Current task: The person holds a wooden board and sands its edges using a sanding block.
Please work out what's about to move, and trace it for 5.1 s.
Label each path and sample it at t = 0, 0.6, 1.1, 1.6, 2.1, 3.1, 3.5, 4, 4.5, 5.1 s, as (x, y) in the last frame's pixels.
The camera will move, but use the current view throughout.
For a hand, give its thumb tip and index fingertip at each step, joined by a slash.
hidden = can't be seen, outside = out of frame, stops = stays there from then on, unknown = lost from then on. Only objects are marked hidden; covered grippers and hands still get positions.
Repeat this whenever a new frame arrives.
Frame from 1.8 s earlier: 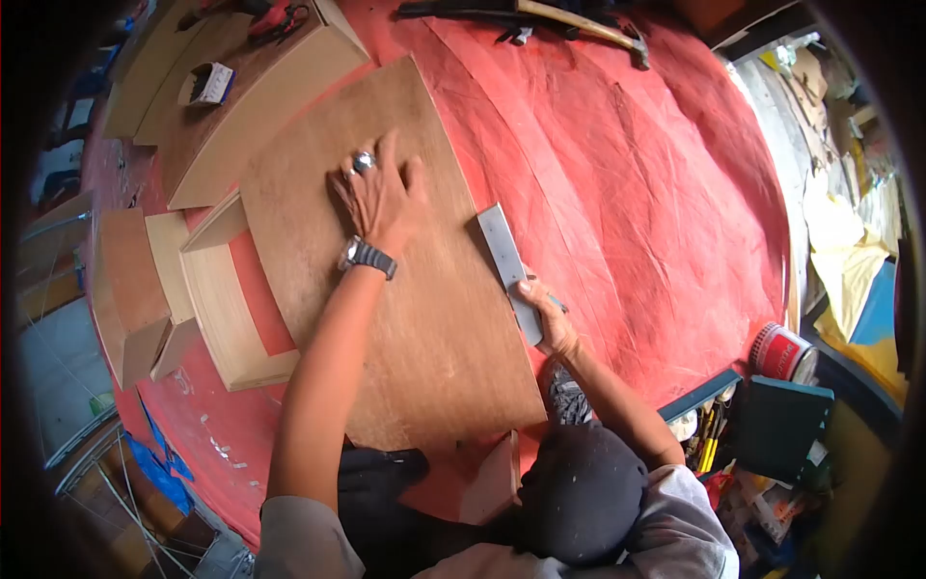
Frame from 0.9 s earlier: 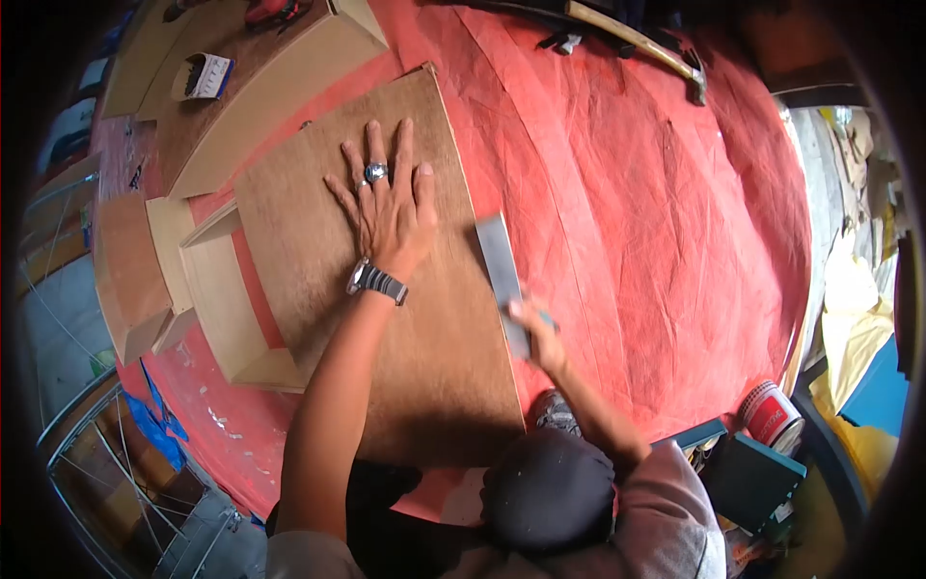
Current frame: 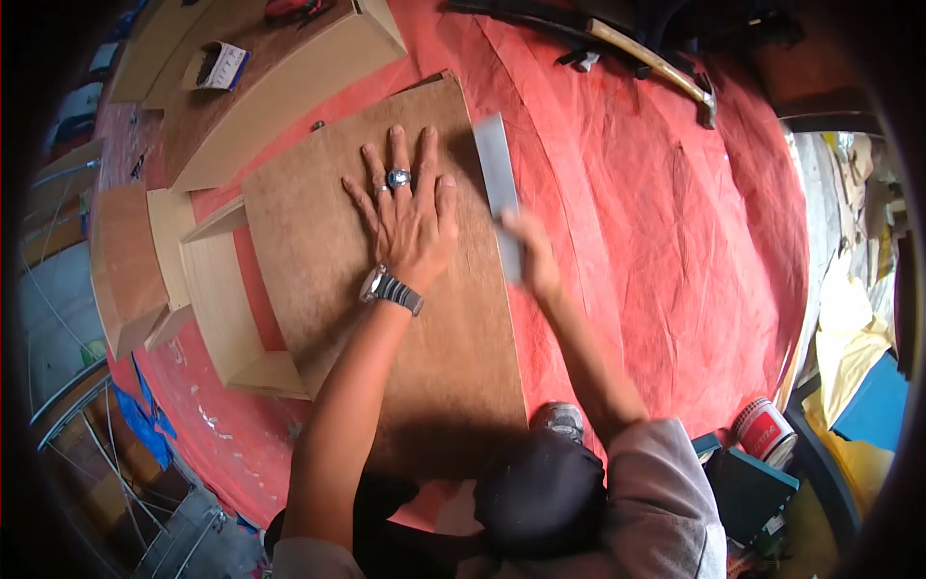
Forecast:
long grey sanding block: (501, 198) (495, 160) (510, 222) (515, 246) (493, 134) (501, 188) (508, 226) (494, 162) (484, 119) (491, 152)
right hand: (503, 221)/(492, 222) (499, 175)/(484, 177) (513, 233)/(496, 235) (519, 256)/(502, 236) (493, 140)/(478, 126) (502, 193)/(492, 167) (511, 228)/(498, 194) (499, 169)/(481, 143) (490, 123)/(468, 110) (499, 160)/(479, 139)

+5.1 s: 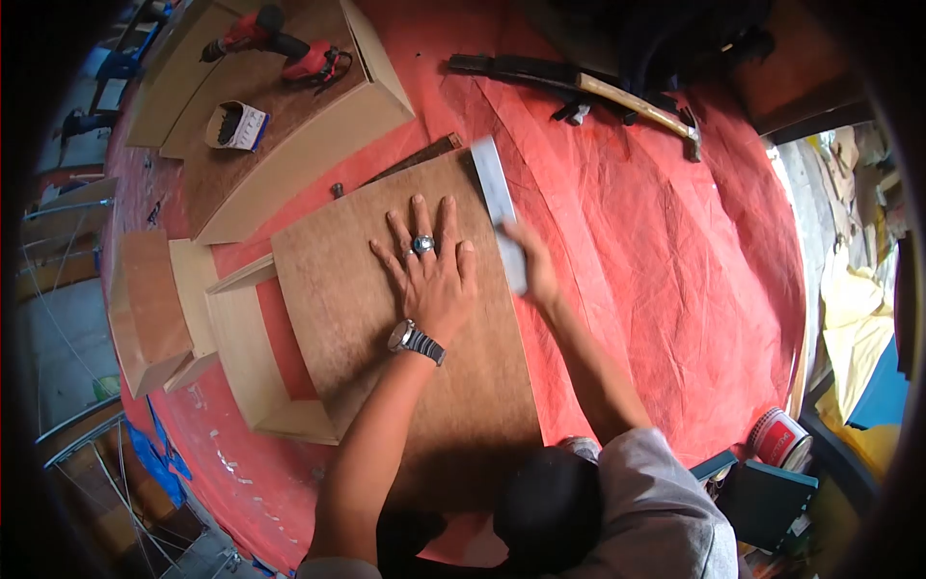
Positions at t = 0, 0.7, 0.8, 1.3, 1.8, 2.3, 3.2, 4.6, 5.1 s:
plywood board: (411, 327) (410, 327) (410, 328) (410, 327) (408, 328) (407, 330) (411, 383) stops
long grey sanding block: (501, 214) (524, 303) (530, 329) (528, 326) (502, 219) (535, 328) (765, 483) outside outside
right hand: (508, 223)/(489, 202) (530, 324)/(517, 287) (538, 346)/(524, 304) (535, 345)/(520, 310) (509, 227)/(495, 196) (540, 338)/(531, 337) (752, 516)/(749, 484) outside outside

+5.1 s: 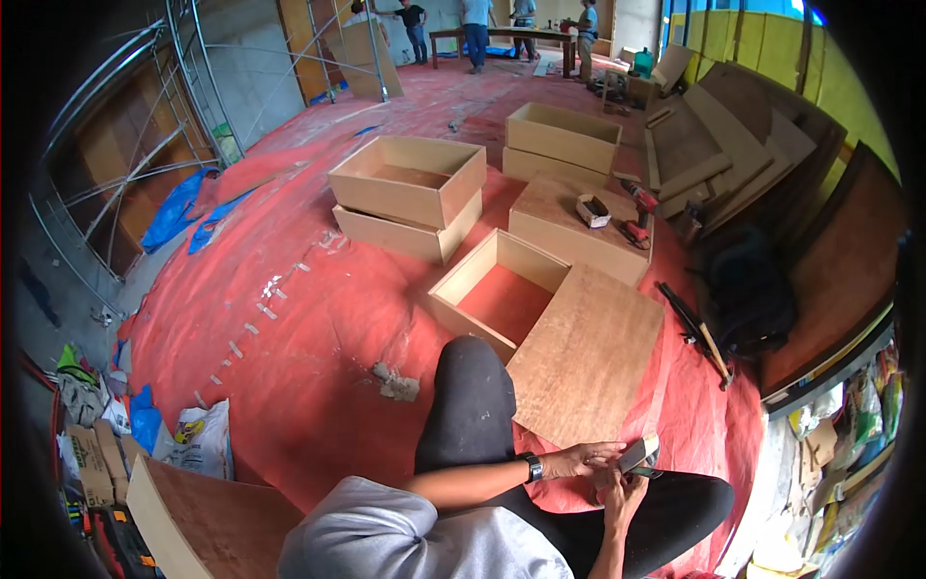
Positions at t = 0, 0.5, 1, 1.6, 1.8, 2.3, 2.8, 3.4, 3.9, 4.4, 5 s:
left hand: (606, 469)/(626, 449) (596, 473)/(608, 466) (599, 475)/(609, 471) (600, 473)/(606, 468) (593, 481)/(603, 475) (560, 436)/(559, 441) (554, 438)/(559, 438) (546, 433)/(553, 438) (544, 443)/(542, 442) (521, 518)/(520, 518) (525, 511)/(526, 512)
right hand: (613, 466)/(627, 458) (613, 462)/(622, 460) (612, 458)/(619, 458) (620, 458)/(624, 457) stops

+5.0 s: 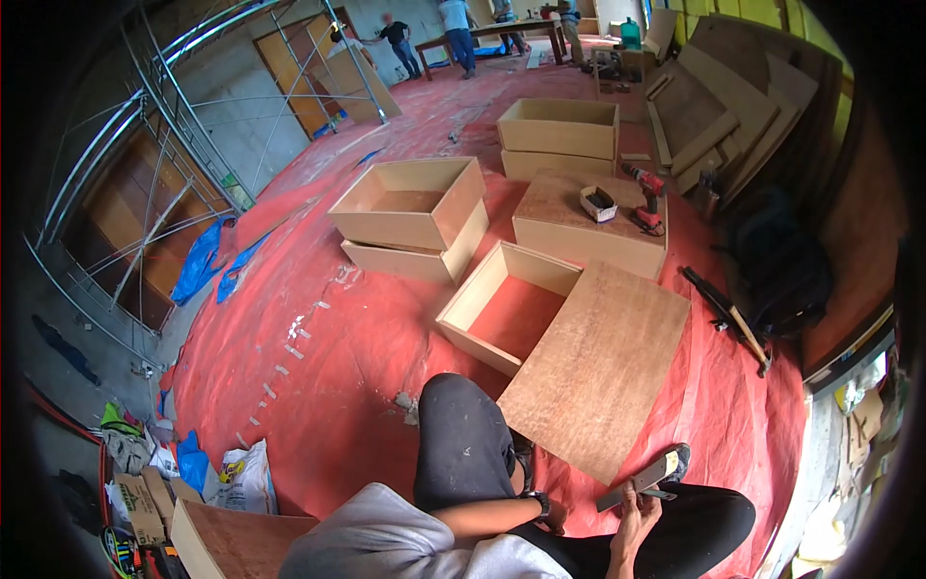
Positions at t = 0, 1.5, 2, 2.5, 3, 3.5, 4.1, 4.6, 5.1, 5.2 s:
long grey sanding block: (638, 481) (636, 480) (644, 485) (686, 468) (673, 371) (661, 342) (642, 336) (648, 337) (642, 339) (651, 336)
left hand: (549, 531)/(550, 531) (553, 533)/(552, 530) (554, 534)/(544, 534) (555, 537)/(546, 538) (570, 517)/(562, 521) (579, 493)/(571, 498) (581, 491)/(573, 497) (585, 492)/(577, 499) stops
right hand: (631, 484)/(634, 487) (627, 484)/(633, 481) (652, 485)/(648, 479) (705, 454)/(684, 453) (679, 357)/(667, 367) (662, 329)/(655, 340) (641, 324)/(636, 334) (647, 325)/(642, 334) (641, 328)/(637, 336) (650, 325)/(645, 332)

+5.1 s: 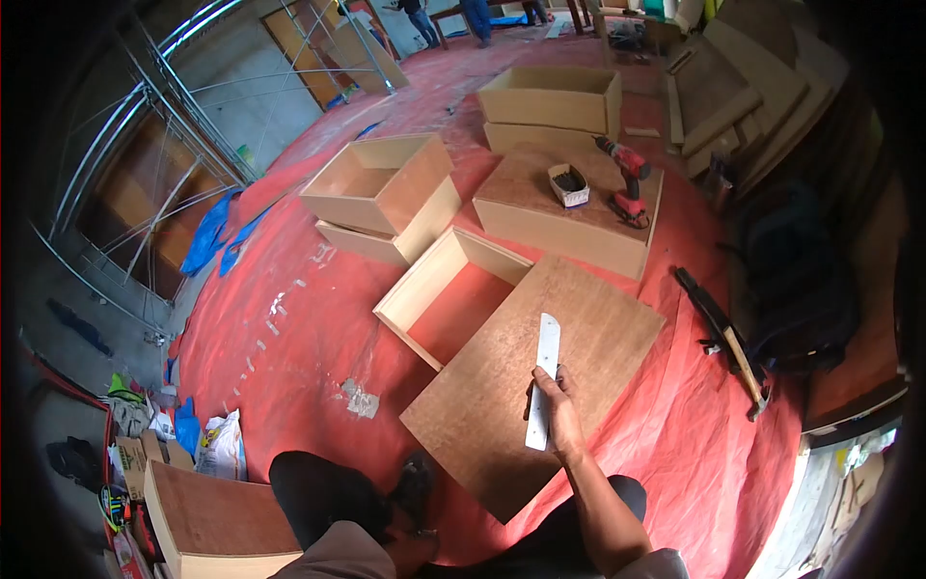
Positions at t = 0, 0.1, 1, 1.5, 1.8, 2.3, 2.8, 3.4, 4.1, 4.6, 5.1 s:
long grey sanding block: (543, 381) (558, 378) (657, 405) (666, 449) (656, 443) (665, 441) (696, 441) (712, 436) (716, 440) (717, 445) (689, 440)
left hand: (482, 528)/(474, 532) (484, 530)/(475, 534) (514, 394)/(530, 374) (540, 451)/(577, 438) (539, 466)/(578, 455) (555, 449)/(591, 434) (554, 421)/(586, 362) (554, 418)/(585, 361) (552, 423)/(584, 360) (552, 423)/(584, 361) (582, 383)/(587, 358)
right hand: (541, 367)/(539, 374) (557, 364)/(553, 371) (652, 386)/(651, 399) (661, 446)/(653, 440) (645, 433)/(644, 444) (653, 431)/(659, 437) (697, 422)/(691, 431) (730, 406)/(714, 420) (736, 412)/(721, 425) (737, 416)/(722, 432) (692, 429)/(676, 442)

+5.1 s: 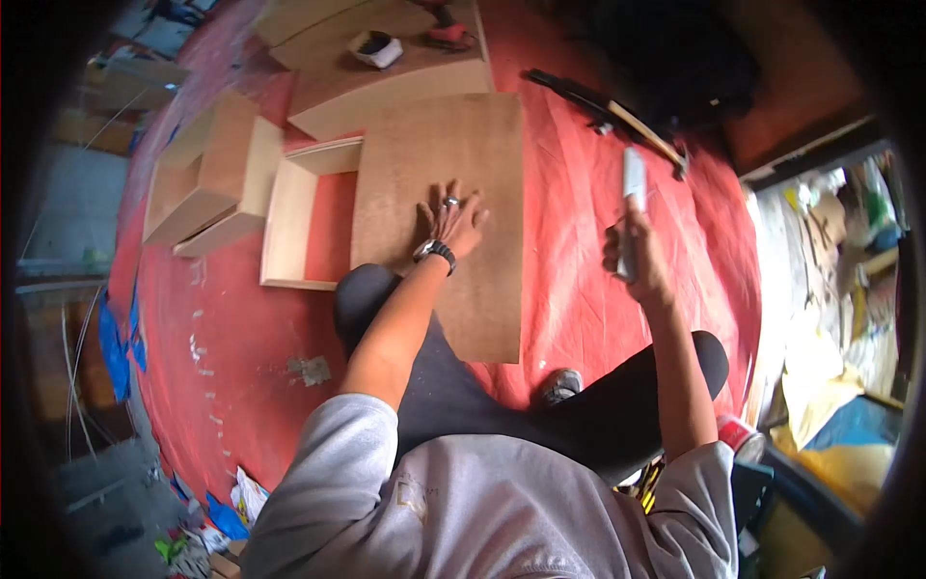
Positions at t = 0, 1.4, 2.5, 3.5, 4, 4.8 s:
plywood board: (441, 220) (437, 202) (461, 190) (456, 178) (456, 174) (465, 194)
long grey sanding block: (632, 213) (530, 202) (568, 273) (523, 153) (534, 207) (523, 157)
left hand: (487, 214)/(477, 188) (485, 181)/(473, 153) (495, 196)/(490, 164) stops
right hand: (630, 201)/(620, 221) (524, 224)/(532, 202) (545, 287)/(555, 276) (519, 144)/(513, 153) (528, 201)/(526, 204) (518, 159)/(520, 160)

